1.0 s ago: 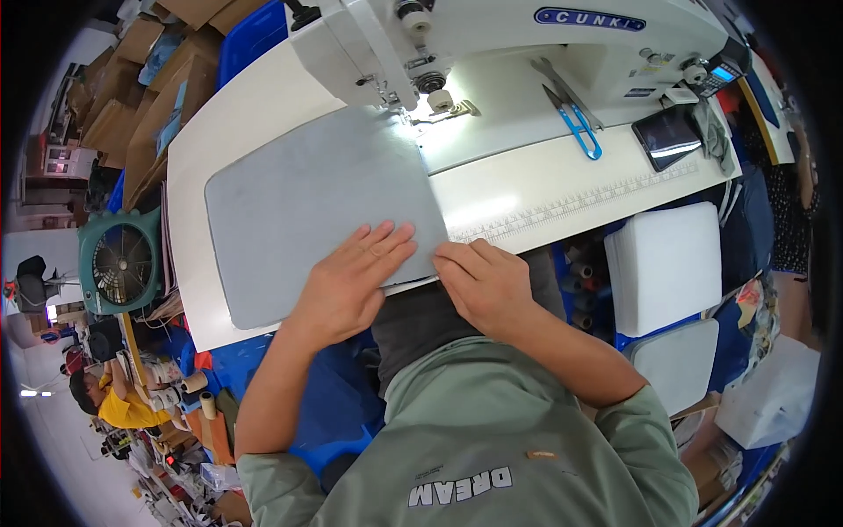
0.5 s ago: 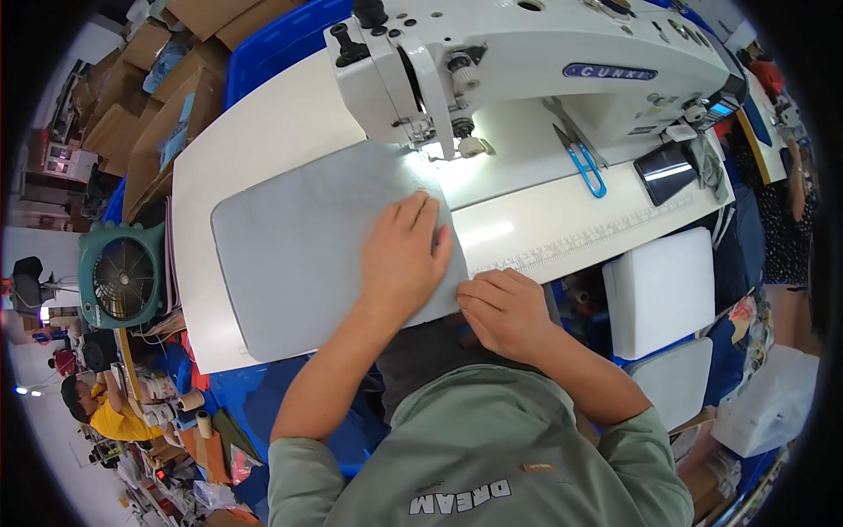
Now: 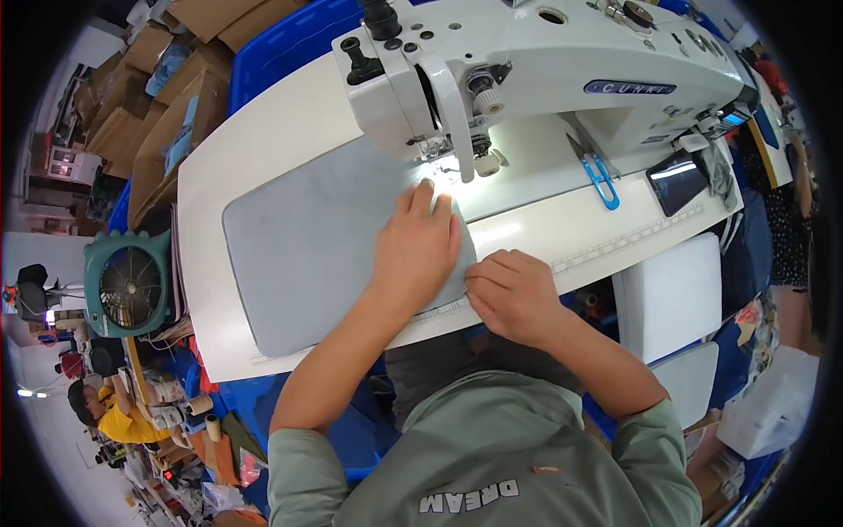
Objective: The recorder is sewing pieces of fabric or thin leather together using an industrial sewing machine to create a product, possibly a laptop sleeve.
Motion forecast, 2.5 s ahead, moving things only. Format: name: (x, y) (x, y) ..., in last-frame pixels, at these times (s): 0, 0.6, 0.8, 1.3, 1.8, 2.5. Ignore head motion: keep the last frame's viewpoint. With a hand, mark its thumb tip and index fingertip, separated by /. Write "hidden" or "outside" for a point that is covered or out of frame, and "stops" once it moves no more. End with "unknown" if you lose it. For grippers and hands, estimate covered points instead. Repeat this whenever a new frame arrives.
gray fabric panel: (340, 242) (327, 205) (329, 208) (331, 209) (330, 207) (328, 189)
left hand: (450, 220)/(445, 199) (433, 218)/(437, 201) (430, 219)/(432, 203) (432, 215)/(433, 204) (429, 211)/(437, 194) (371, 245)/(424, 208)
right hand: (474, 294)/(477, 291) (459, 244)/(461, 242) (459, 250)/(456, 241) (464, 257)/(458, 238) (464, 257)/(457, 236) (460, 230)/(452, 208)

